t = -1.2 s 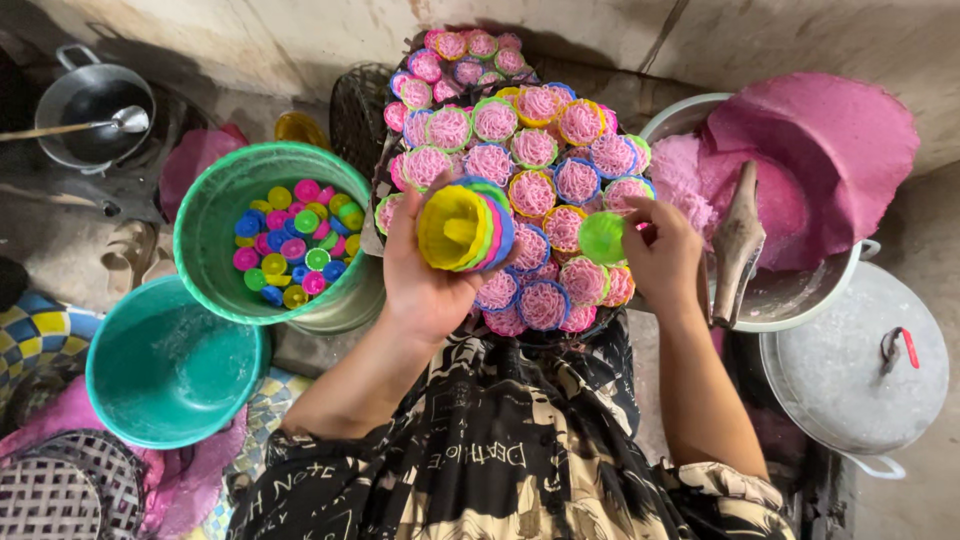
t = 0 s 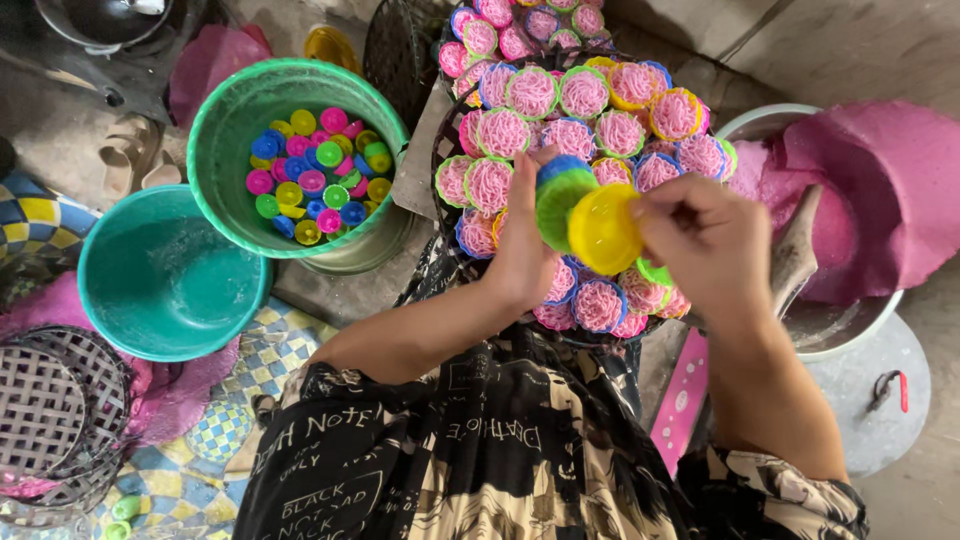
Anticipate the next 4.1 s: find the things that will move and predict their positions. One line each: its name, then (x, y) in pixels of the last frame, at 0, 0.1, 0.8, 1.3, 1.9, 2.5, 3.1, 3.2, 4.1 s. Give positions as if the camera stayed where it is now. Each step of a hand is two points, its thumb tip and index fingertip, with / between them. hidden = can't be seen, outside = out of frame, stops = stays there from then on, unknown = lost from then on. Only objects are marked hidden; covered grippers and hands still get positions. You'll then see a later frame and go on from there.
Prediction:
yellow plastic mold: (606, 228) (629, 224) (601, 269) stops
light green plastic mold: (561, 212) (562, 206) (523, 182) (557, 197) (557, 214) (557, 235) stops
pink plastic mold: hidden hidden hidden hidden (480, 206) (483, 193) (546, 163) (541, 178) (534, 178)
stack of colorful plastic molds: (564, 177) (553, 176) (536, 167) (553, 152) (475, 174) (478, 158) (470, 165) (465, 162) (505, 113)
dark green plastic mold: hidden hidden hidden hidden hidden hidden (460, 138) (455, 133) (541, 106)
left hand: (518, 165)/(554, 155) (505, 156)/(543, 149) (477, 135)/(502, 121) (525, 138)/(538, 122) (430, 159)/(462, 150) (444, 148)/(462, 129) (424, 126)/(441, 109) (416, 123)/(435, 107) (487, 30)/(536, 62)
right hand: (643, 206)/(645, 205) (657, 199)/(662, 197) (623, 244)/(633, 228) (547, 242)/(551, 157) (557, 245)/(564, 173) (563, 228)/(572, 165) (566, 142)/(561, 129) (563, 157)/(556, 145) (561, 90)/(546, 64)

